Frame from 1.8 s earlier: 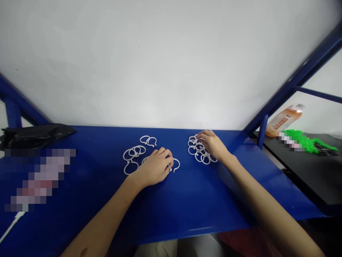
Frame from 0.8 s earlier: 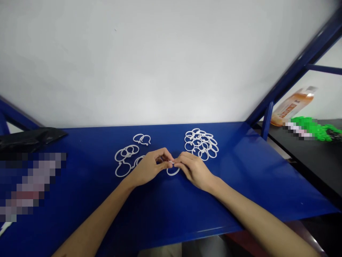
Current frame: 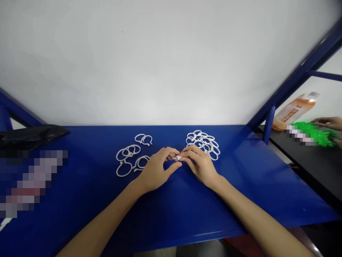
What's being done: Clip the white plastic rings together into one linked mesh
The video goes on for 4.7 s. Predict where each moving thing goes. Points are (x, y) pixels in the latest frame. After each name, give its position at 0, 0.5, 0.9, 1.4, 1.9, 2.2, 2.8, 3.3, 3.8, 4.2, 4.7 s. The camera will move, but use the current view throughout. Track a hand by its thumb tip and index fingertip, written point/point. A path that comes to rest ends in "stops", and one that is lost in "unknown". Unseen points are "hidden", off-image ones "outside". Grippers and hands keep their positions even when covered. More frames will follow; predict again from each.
white plastic ring: (177, 158) (176, 152) (200, 146) hidden hidden hidden hidden hidden hidden hidden hidden
white plastic ring: (147, 140) (147, 140) (147, 140) (152, 144) (161, 146) (174, 163) (176, 171) (180, 159) (179, 154) (191, 147) (185, 149)
white plastic ring: (140, 138) (140, 138) (140, 138) (140, 138) (140, 138) (140, 138) (140, 138) (140, 138) (140, 138) (140, 138) (160, 148)
left hand: (178, 161)/(179, 154) (177, 159)/(177, 159) (142, 148)/(152, 143) (152, 146)/(157, 144) (163, 147)/(166, 145) (176, 160)/(176, 159) (172, 162)/(172, 163) (180, 160)/(177, 168) (172, 157)/(173, 154) (143, 148)/(148, 144) (163, 149)/(165, 147)
right hand: (183, 158)/(177, 158) (182, 158)/(179, 157) (197, 143)/(198, 145) (193, 141)/(193, 143) (189, 145)/(188, 145) (178, 162)/(175, 158) (178, 165)/(179, 171) (182, 156)/(182, 157) (185, 155)/(183, 156) (196, 144)/(196, 145) (192, 146)/(190, 146)

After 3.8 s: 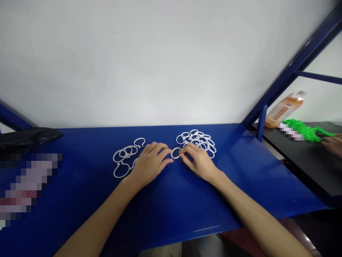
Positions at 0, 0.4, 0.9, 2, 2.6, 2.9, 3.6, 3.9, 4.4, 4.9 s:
white plastic ring: (176, 153) (188, 146) (182, 148) (182, 148) hidden hidden hidden hidden hidden hidden
white plastic ring: (139, 142) (139, 142) (157, 147) (174, 170) (179, 161) (177, 155) (197, 144) hidden hidden hidden
white plastic ring: (141, 163) (141, 163) (141, 163) (141, 163) (141, 163) (143, 162) (147, 159) (148, 158) (160, 155) (175, 160)
white plastic ring: (140, 162) (140, 162) (140, 162) (140, 162) (140, 162) (140, 162) (146, 161) (148, 161) (154, 163) (177, 169)
left hand: (169, 156)/(170, 153) (140, 148)/(145, 144) (160, 148)/(162, 147) (168, 163)/(171, 162) (176, 158)/(173, 167) (173, 160)/(168, 164) (144, 154)/(145, 154) (149, 156)/(152, 157) (160, 150)/(158, 152) (173, 157)/(169, 157)
right hand: (182, 154)/(180, 155) (192, 143)/(192, 144) (189, 144)/(187, 145) (174, 166)/(175, 170) (178, 156)/(177, 155) (178, 161)/(173, 149) (195, 146)/(194, 148) (196, 145)/(193, 146) (181, 156)/(178, 154) (180, 157)/(176, 157)

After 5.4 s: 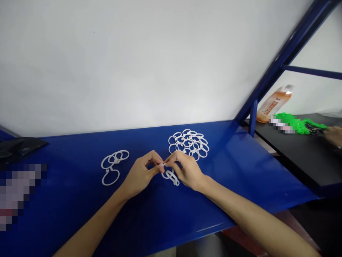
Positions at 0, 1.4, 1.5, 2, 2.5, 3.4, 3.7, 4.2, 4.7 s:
white plastic ring: (167, 171) (178, 157) (178, 155) (178, 155) (178, 155) hidden hidden hidden hidden
white plastic ring: (173, 177) (149, 151) (152, 159) (149, 164) (148, 161) (153, 161) (158, 165) (162, 167) (162, 171)
left hand: (165, 165)/(160, 167) (150, 149)/(151, 147) (150, 153)/(153, 153) (142, 163)/(158, 165) (148, 158)/(153, 157) (159, 159)/(160, 157) (161, 159)/(159, 157) (162, 160)/(163, 159) (162, 163)/(162, 162)
right hand: (171, 162)/(168, 168) (180, 154)/(173, 155) (182, 150)/(176, 151) (186, 143)/(186, 144) (189, 145)/(185, 147) (173, 158)/(169, 158) (163, 171)/(164, 165) (166, 165)/(165, 158) (166, 165)/(165, 169)

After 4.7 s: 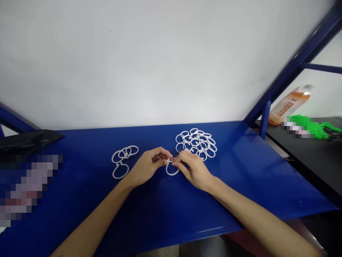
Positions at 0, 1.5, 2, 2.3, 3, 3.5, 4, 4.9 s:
white plastic ring: (172, 168) (206, 156) hidden hidden hidden hidden hidden hidden
white plastic ring: (125, 153) (142, 144) (162, 159) (166, 159) (178, 160) (173, 155) (169, 167) (211, 154)
white plastic ring: (132, 151) (132, 151) (132, 151) (132, 151) (132, 151) (132, 151) (132, 151) (145, 151)
left hand: (170, 160)/(171, 159) (147, 149)/(153, 145) (162, 153)/(165, 154) (161, 154)/(168, 157) (173, 156)/(173, 151) (170, 153)/(167, 154) (170, 158)/(166, 156) (146, 149)/(149, 147)
right hand: (174, 163)/(174, 166) (209, 151)/(209, 154) (186, 151)/(185, 151) (171, 158)/(172, 155) (178, 154)/(176, 153) (177, 157)/(175, 153) (174, 164)/(173, 167) (213, 150)/(213, 151)

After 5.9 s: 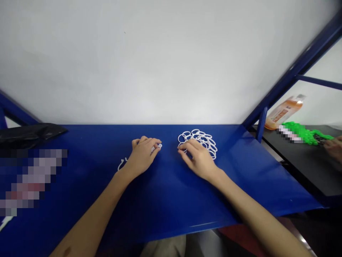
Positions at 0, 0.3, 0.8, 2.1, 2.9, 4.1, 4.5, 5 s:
white plastic ring: (157, 146) (165, 149) (175, 151) (214, 142) hidden hidden hidden hidden
white plastic ring: hidden hidden hidden (174, 156) (173, 155) (188, 153) (194, 141) (195, 130)
white plastic ring: (124, 166) (124, 166) (124, 166) (124, 166) (124, 166) (124, 166) (124, 166) (129, 158)
left hand: (159, 147)/(161, 145) (169, 149)/(171, 146) (173, 150)/(167, 150) (174, 162)/(172, 160) (175, 157)/(176, 154) (180, 157)/(180, 159) (173, 152)/(172, 150) (157, 151)/(153, 148)
right hand: (181, 152)/(178, 151) (171, 165)/(171, 152) (178, 159)/(176, 156) (215, 140)/(213, 139) (215, 141)/(214, 142) (192, 161)/(187, 158) (199, 145)/(191, 145) (203, 132)/(200, 137)

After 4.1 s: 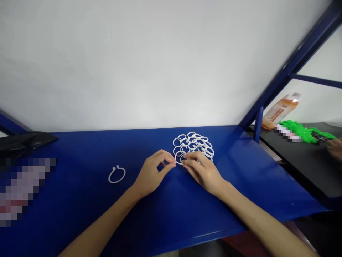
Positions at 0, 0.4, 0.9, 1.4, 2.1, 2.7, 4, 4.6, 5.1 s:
white plastic ring: (180, 159) (188, 145) (191, 134) hidden hidden hidden hidden hidden hidden
white plastic ring: (117, 175) (117, 175) (119, 166) (136, 163) (161, 158) (163, 157) (168, 172) (208, 139) hidden
left hand: (174, 163)/(174, 164) (166, 158)/(166, 155) (151, 157)/(146, 154) (161, 158)/(160, 150) (163, 163)/(168, 152) (166, 159)/(162, 155) (168, 160)/(163, 165) (164, 162)/(164, 156) (164, 162)/(164, 157)
right hand: (186, 167)/(181, 163) (193, 149)/(185, 149) (198, 135)/(196, 139) (196, 135)/(188, 138) (171, 160)/(167, 154) (168, 164)/(168, 153) (171, 167)/(169, 170) (208, 137)/(205, 137) (190, 144)/(194, 135)

